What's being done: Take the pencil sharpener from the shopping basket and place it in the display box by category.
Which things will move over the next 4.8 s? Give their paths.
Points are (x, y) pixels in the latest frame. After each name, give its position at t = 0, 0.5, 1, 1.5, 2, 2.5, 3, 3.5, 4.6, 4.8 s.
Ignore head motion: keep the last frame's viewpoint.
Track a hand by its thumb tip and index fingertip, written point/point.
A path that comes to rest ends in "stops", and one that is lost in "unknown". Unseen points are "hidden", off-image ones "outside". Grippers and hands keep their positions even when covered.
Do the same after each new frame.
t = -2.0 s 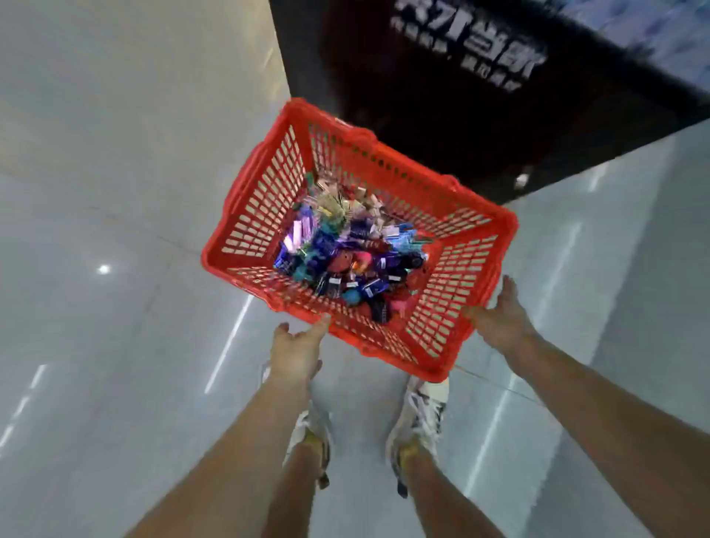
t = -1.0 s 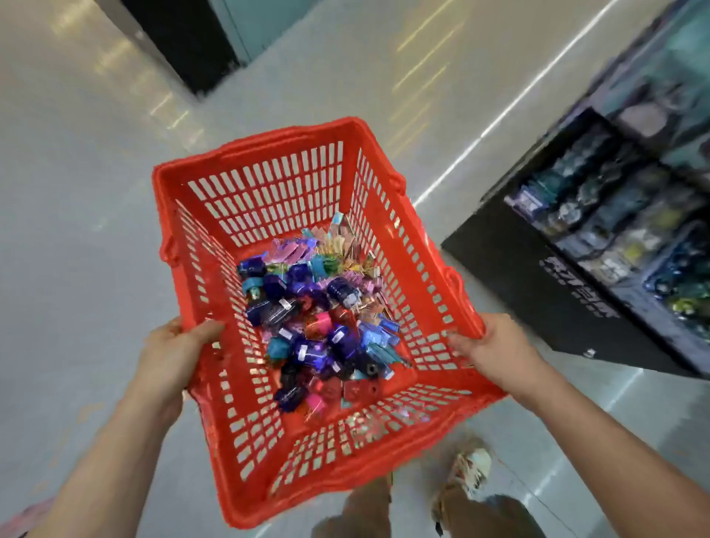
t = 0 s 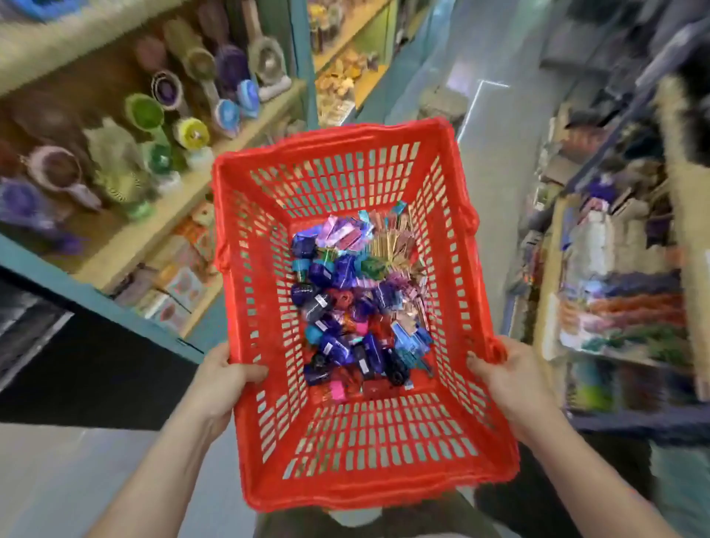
red shopping basket: (361, 316) (439, 139) (477, 65) (527, 38) (527, 59) (530, 95) (527, 118) (519, 130) (514, 142) (514, 142)
left hand: (265, 379)/(270, 350) (372, 133)/(378, 124) (431, 48)/(437, 43) (492, 21)/(497, 17) (509, 46)/(509, 50) (512, 75)/(515, 76) (517, 99)/(518, 105) (534, 110)/(541, 108) (516, 147)/(523, 148) (513, 152)/(522, 152)
right hand: (464, 361)/(456, 356) (495, 175)/(496, 165) (521, 75)/(523, 79) (567, 42)/(571, 45) (532, 68)/(536, 73) (536, 106)/(540, 112) (535, 122)/(537, 128) (522, 151)/(520, 157) (520, 154)/(527, 163) (515, 157)/(526, 168)

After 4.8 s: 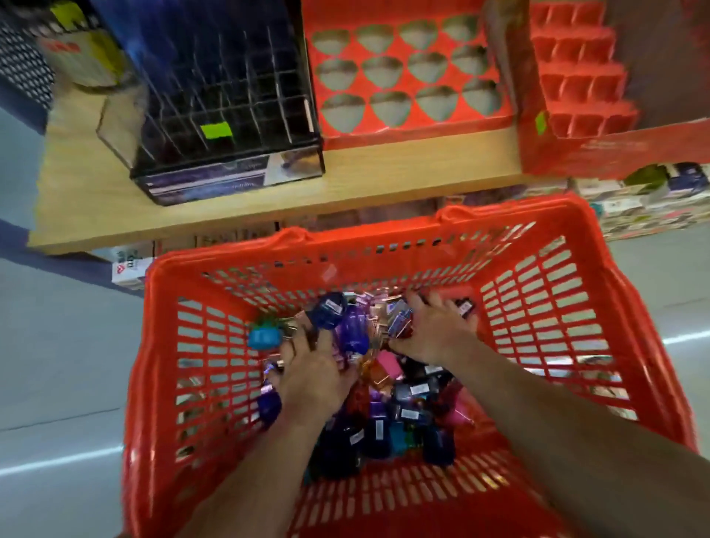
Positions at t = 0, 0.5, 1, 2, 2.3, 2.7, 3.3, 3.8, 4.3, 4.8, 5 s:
pink and orange sharpener: (384, 367) (384, 367) (410, 396) (404, 355) (422, 254) (444, 210) (511, 79) (486, 85) (496, 19) (487, 29) (487, 34)
black sharpener: hidden hidden hidden hidden (463, 342) (549, 169) (672, 95) (575, 101) (576, 83) (561, 92) (557, 90)
red sharpener: hidden hidden hidden hidden hidden hidden outside (529, 200) (551, 160) (539, 170) (535, 171)
left hand: (362, 363)/(331, 332) (365, 369)/(369, 357) (413, 422)/(398, 370) (424, 376)/(422, 366) (448, 253)/(474, 252) (406, 137)/(399, 128) (508, 89)/(568, 0) (519, 131)/outside (523, 34)/outside (492, 49)/(493, 17) (495, 37)/(480, 29)
right hand: (389, 343)/(408, 291) (410, 331)/(417, 333) (424, 369)/(435, 355) (438, 322)/(454, 326) (444, 322)/(453, 322) (540, 134)/(563, 84) (638, 78)/(597, 70) (532, 48)/(490, 70) (554, 37)/(523, 56) (534, 81)/(525, 70) (536, 75)/(517, 76)

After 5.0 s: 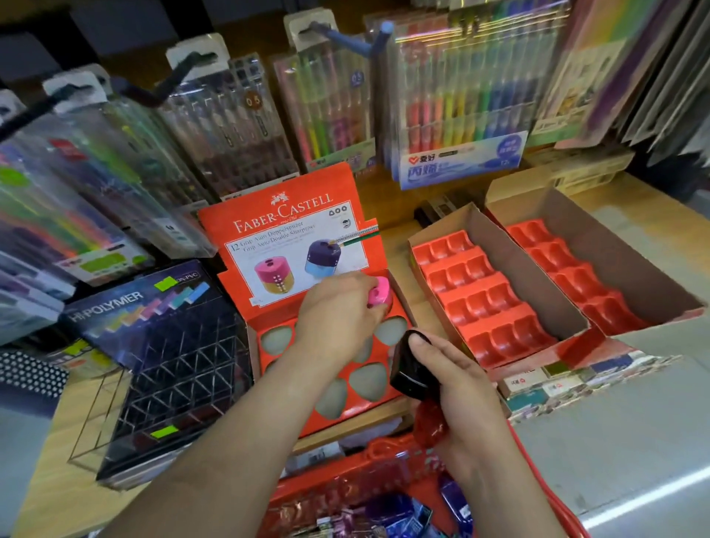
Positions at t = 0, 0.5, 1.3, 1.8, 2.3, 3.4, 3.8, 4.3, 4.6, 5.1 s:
black sharpener: (415, 367) (406, 343) (456, 233) (462, 230) (458, 234) stops
red sharpener: (429, 422) (418, 414) hidden hidden (587, 366) (564, 192) (545, 219) (540, 224) (535, 220) (535, 220)
left hand: (384, 296)/(374, 288) (415, 372)/(395, 331) (463, 237)/(461, 209) (474, 228)/(468, 208) (520, 251)/(517, 272) (579, 197)/(585, 170) (542, 211)/(561, 192) (524, 211)/(535, 204) (553, 245)/(576, 223) outside
right hand: (407, 342)/(398, 336) (402, 320)/(402, 316) (541, 327)/(542, 305) (550, 342)/(550, 336) (649, 290)/(616, 275) (669, 303)/(696, 287) (691, 300)/outside (686, 306)/outside outside outside/(448, 522)

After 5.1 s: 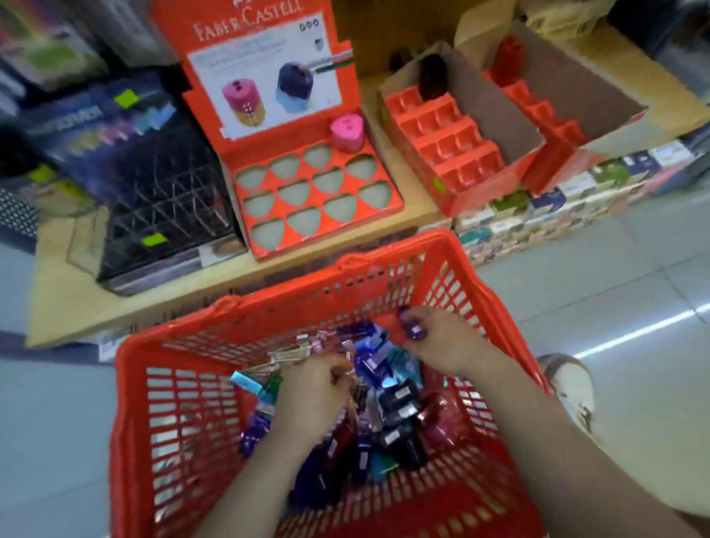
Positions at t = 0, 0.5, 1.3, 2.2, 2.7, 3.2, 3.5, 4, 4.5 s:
black sharpener: hidden hidden hidden (301, 358) (356, 210) (412, 63) (414, 66) (404, 84) (407, 85)
black sharpener: hidden hidden (383, 432) (337, 339) (405, 169) (515, 131) (509, 133) (509, 132) (470, 117)
navy and light blue sharpener: hidden hidden hidden (371, 386) (415, 263) (491, 213) (493, 199) (486, 205) (491, 175)
left hand: (342, 374)/(355, 366) (359, 428)/(339, 426) (361, 463)/(364, 442) (296, 364)/(295, 348) (382, 252)/(368, 150) (424, 71)/(418, 25) (425, 84)/(413, 45) (419, 83)/(399, 66) (486, 96)/(458, 91)
right hand: (404, 340)/(401, 324) (366, 403)/(378, 351) (379, 455)/(378, 428) (341, 353)/(327, 352) (361, 216)/(360, 195) (487, 149)/(541, 78) (485, 142)/(483, 148) (488, 143)/(497, 124) (452, 135)/(476, 85)

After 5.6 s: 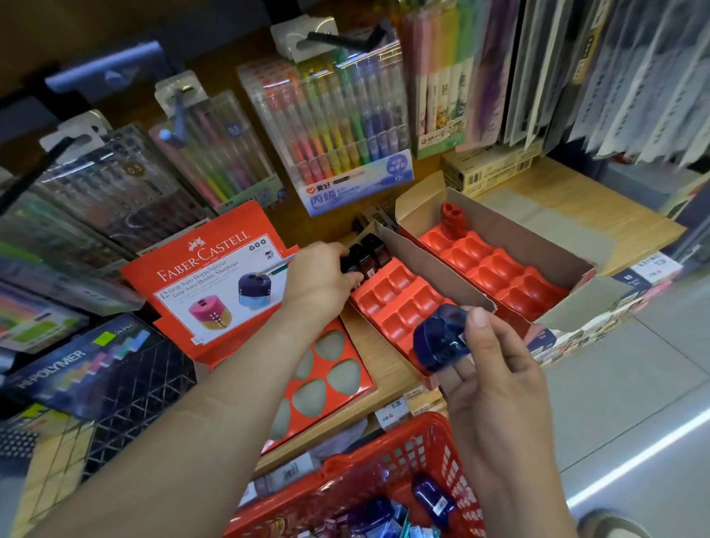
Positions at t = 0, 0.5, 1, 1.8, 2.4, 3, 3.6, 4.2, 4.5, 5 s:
navy and light blue sharpener: (443, 338) (359, 381) (323, 381) (282, 328) stops
left hand: (359, 271)/(344, 249) (391, 404)/(366, 339) (305, 395)/(311, 365) (291, 337)/(280, 310) outside outside outside outside outside outside
right hand: (471, 319)/(451, 311) (367, 357)/(357, 363) (321, 419)/(325, 354) (354, 412)/(348, 366) outside outside outside outside outside outside

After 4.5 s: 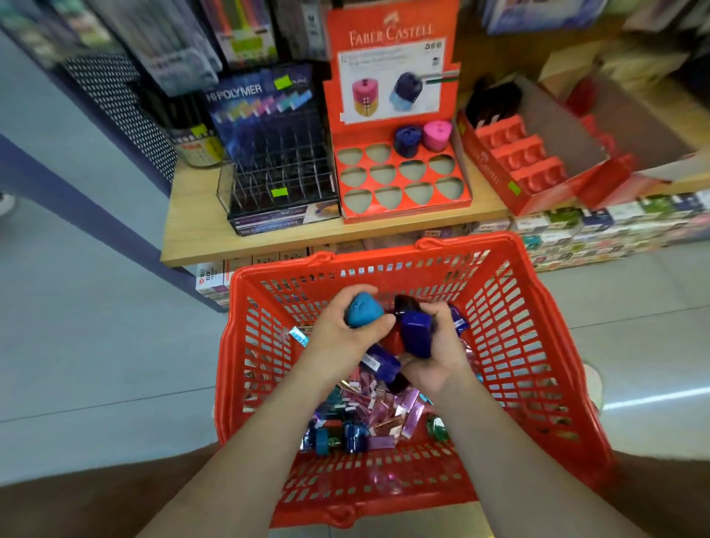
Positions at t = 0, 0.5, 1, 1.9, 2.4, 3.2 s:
teal and green sharpener: (363, 311) (383, 254) (411, 208) (376, 127) (382, 140) (380, 141)
flat blue sharpener: (380, 363) (395, 325) (413, 257) (468, 171) (461, 173) (442, 162)
flat blue sharpener: (416, 333) (429, 340) (456, 329) (482, 224) (471, 223) (466, 228)
black and dark red sharpeners: (405, 307) (418, 304) (420, 300) (472, 204) (463, 204) (454, 202)
left hand: (393, 316)/(381, 294) (416, 260)/(397, 229) (432, 236)/(430, 173) (390, 146)/(373, 113) (389, 146)/(378, 131) (450, 162)/(431, 145)
right hand: (411, 305)/(386, 306) (406, 287)/(389, 276) (439, 253)/(382, 272) (484, 168)/(452, 175) (471, 181)/(451, 182) (468, 167)/(430, 179)

